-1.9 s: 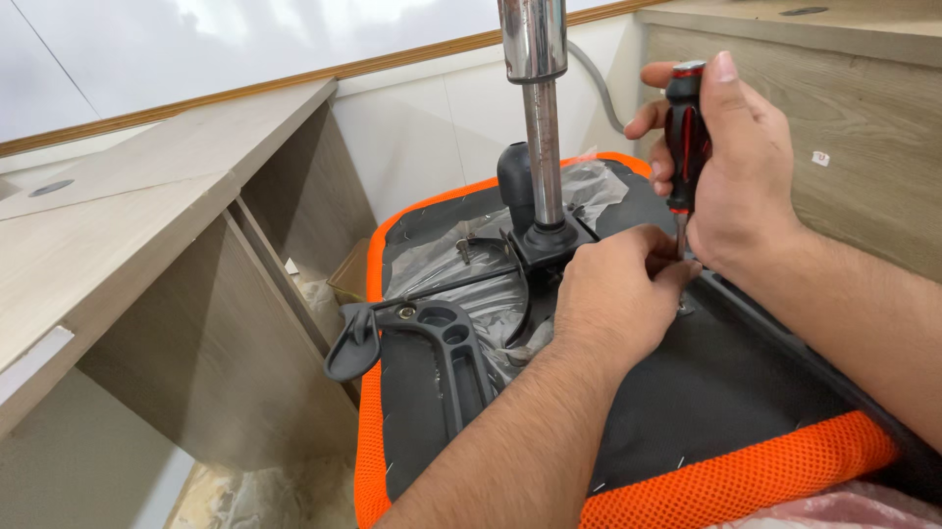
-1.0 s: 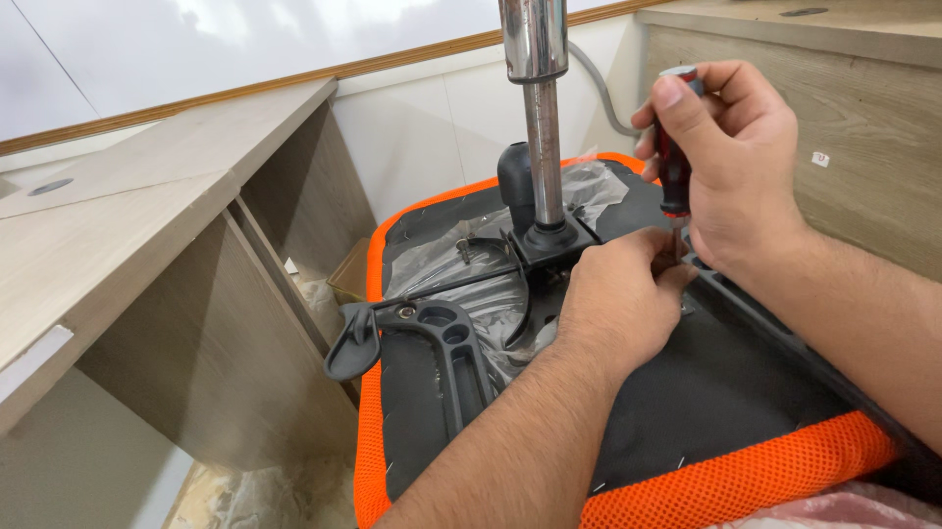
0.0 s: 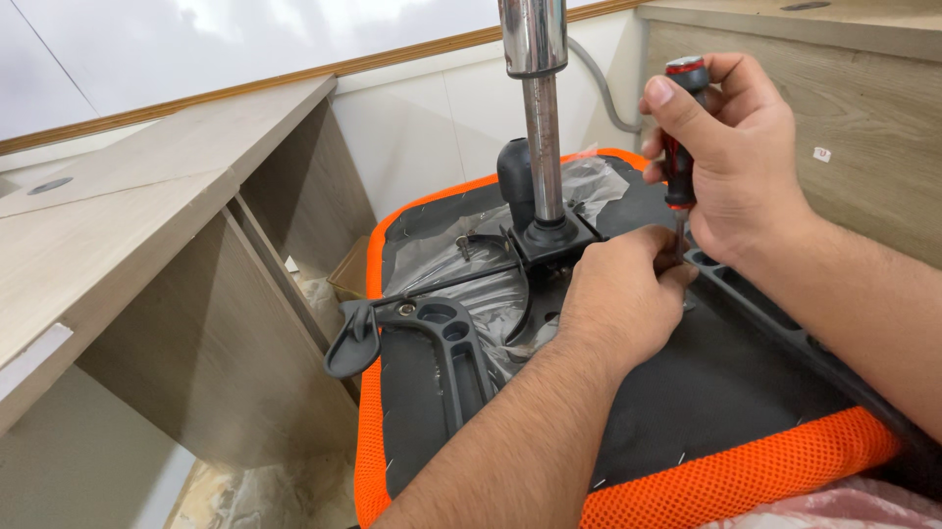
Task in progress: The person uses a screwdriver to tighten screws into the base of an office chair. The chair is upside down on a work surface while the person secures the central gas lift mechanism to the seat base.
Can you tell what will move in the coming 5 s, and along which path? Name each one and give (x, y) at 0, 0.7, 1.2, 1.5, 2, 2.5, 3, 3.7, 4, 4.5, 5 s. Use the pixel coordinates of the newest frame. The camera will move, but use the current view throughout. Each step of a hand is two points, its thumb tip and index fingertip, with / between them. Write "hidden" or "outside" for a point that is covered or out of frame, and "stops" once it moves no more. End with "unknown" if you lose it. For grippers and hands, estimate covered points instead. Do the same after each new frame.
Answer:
right hand: (663, 81)/(676, 76) (709, 68)/(636, 94) (690, 74)/(635, 92) (680, 79)/(685, 73) (672, 71)/(692, 74) (708, 70)/(687, 79) (713, 77)/(665, 96) (725, 72)/(670, 92) (678, 74)/(675, 79) (695, 70)/(698, 70) (694, 67)/(683, 65)

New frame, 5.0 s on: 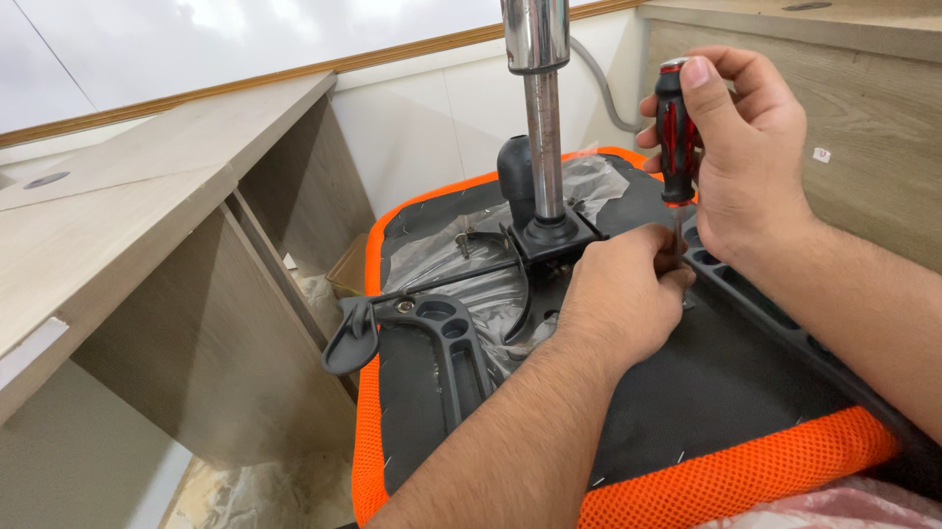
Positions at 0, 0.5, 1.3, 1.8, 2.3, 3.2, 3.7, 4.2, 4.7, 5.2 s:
left hand: (689, 275)/(678, 259) (688, 277)/(678, 262) (687, 279)/(676, 266) (688, 278)/(674, 265) (686, 279)/(675, 262) (683, 278)/(675, 263) (682, 277)/(676, 260) (684, 282)/(675, 261) (678, 291)/(674, 265) (681, 292)/(671, 268)
right hand: (695, 63)/(685, 61) (700, 64)/(674, 76) (658, 91)/(660, 96) (661, 107)/(635, 125) (679, 102)/(643, 116) (667, 112)/(651, 106) (656, 113)/(655, 118) (658, 110)/(643, 114) (647, 116)/(646, 107) (665, 105)/(650, 117)

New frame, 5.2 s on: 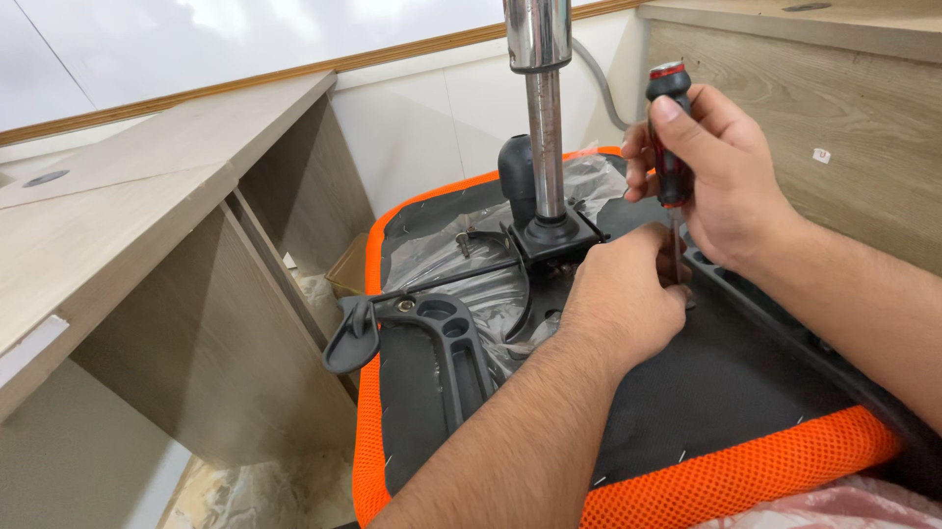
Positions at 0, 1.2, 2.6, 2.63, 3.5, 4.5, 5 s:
red and black screwdriver: (671, 163) (659, 166) (657, 165) (656, 165) (653, 168) (661, 170) (664, 168)
left hand: (682, 291)/(672, 267) (687, 298)/(675, 264) (680, 296)/(671, 264) (681, 295)/(672, 263) (682, 294)/(668, 260) (689, 265)/(675, 262) (686, 264)/(680, 258)
right hand: (667, 104)/(652, 116) (668, 104)/(632, 116) (675, 100)/(627, 123) (666, 102)/(627, 122) (663, 106)/(624, 124) (645, 112)/(640, 104) (647, 123)/(629, 127)

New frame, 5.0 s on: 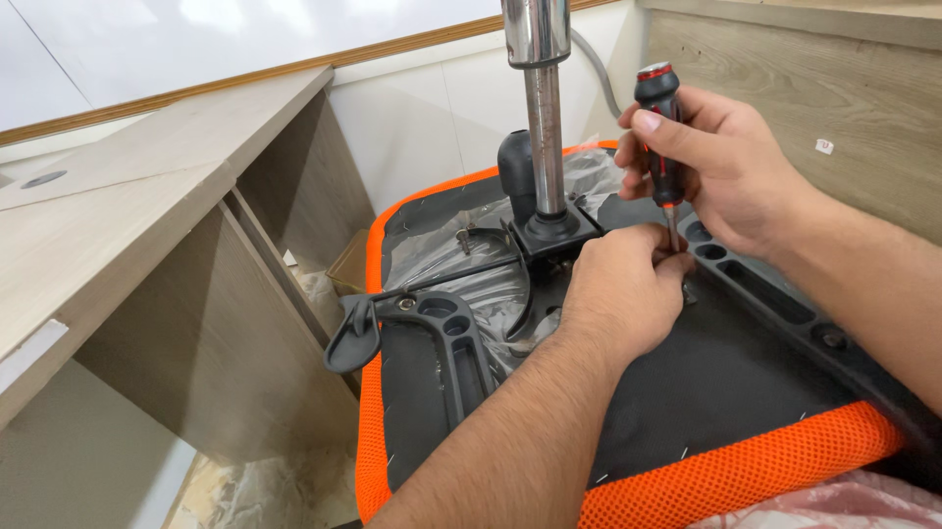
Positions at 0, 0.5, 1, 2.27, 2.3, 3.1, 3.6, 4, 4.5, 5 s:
red and black screwdriver: (664, 163) (664, 164) (673, 159) (680, 162) (678, 162) (692, 159) (696, 159) (696, 157) (687, 159) (699, 161)
right hand: (647, 118)/(628, 122) (669, 152)/(629, 151) (677, 170)/(645, 169) (684, 169)/(662, 168) (681, 170)/(663, 167) (680, 170)/(675, 154) (718, 167)/(674, 170) (720, 167)/(679, 166) (683, 174)/(669, 163) (684, 184)/(677, 161)

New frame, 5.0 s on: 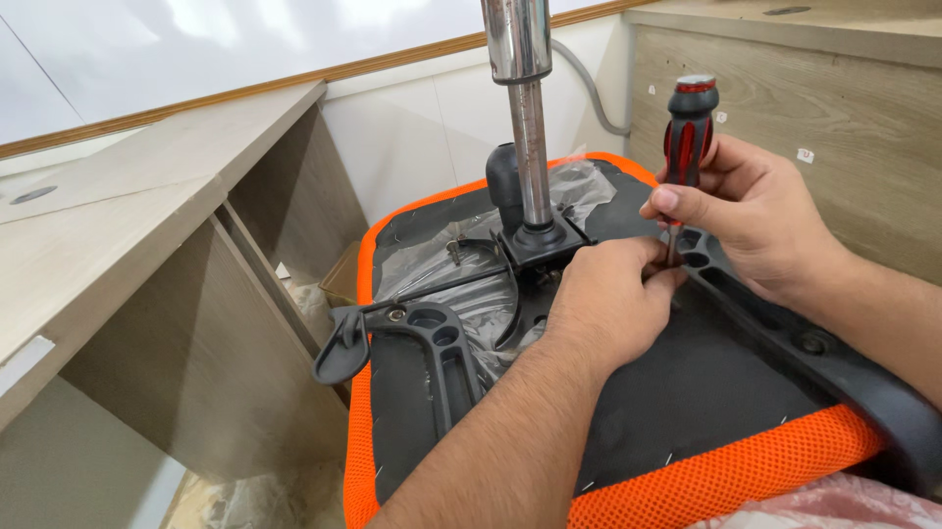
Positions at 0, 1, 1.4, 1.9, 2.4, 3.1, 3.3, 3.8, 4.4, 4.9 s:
left hand: (677, 276)/(675, 267) (684, 268)/(681, 265) (677, 274)/(676, 272) (675, 276)/(673, 271) (675, 276)/(670, 268) (675, 279)/(671, 272) (673, 280)/(666, 273) (673, 279)/(666, 271) (670, 284)/(664, 274) (667, 296)/(669, 274)
right hand: (667, 193)/(661, 171) (646, 99)/(672, 151) (660, 85)/(672, 140) (625, 94)/(673, 129) (632, 80)/(682, 114) (624, 89)/(676, 125) (629, 89)/(656, 128) (621, 92)/(676, 128) (620, 96)/(674, 134) (618, 68)/(654, 117)

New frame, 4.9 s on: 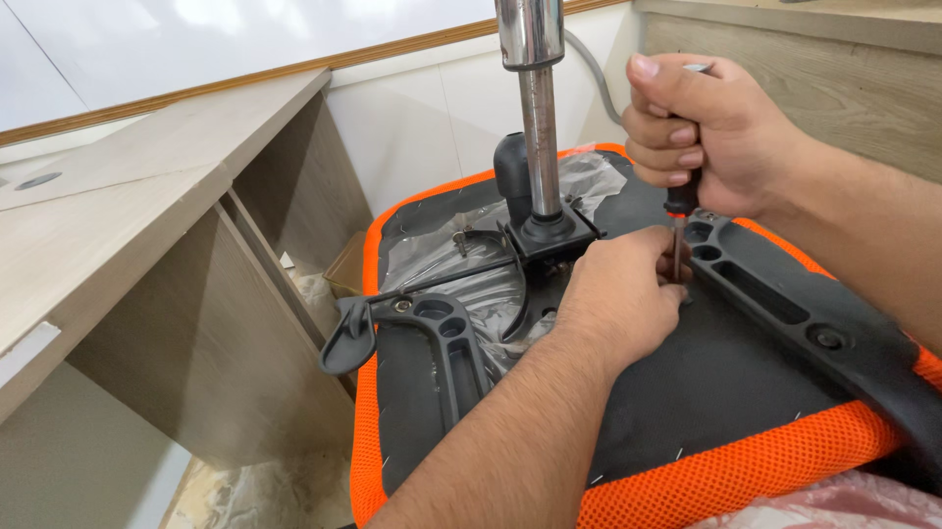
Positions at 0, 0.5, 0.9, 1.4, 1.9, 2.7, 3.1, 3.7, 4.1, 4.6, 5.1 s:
red and black screwdriver: (684, 165) (684, 165) (688, 169) (694, 172) (691, 163) (688, 168) (688, 163) (671, 162) (660, 171) (669, 176) (671, 177)
left hand: (678, 292)/(680, 270) (681, 297)/(674, 274) (680, 297)/(675, 269) (677, 296)/(675, 269) (682, 297)/(678, 265) (682, 275)/(676, 266) (682, 271)/(677, 262) (671, 257)/(658, 249) (673, 255)/(663, 253) (677, 262)/(661, 258) (678, 240)/(660, 236)
right hand: (634, 60)/(670, 110) (644, 68)/(674, 111) (651, 67)/(684, 122) (657, 72)/(699, 131) (641, 43)/(695, 101) (628, 93)/(691, 120) (627, 65)/(680, 110) (630, 58)/(655, 100) (607, 97)/(628, 127) (613, 108)/(632, 127) (623, 99)/(659, 137)

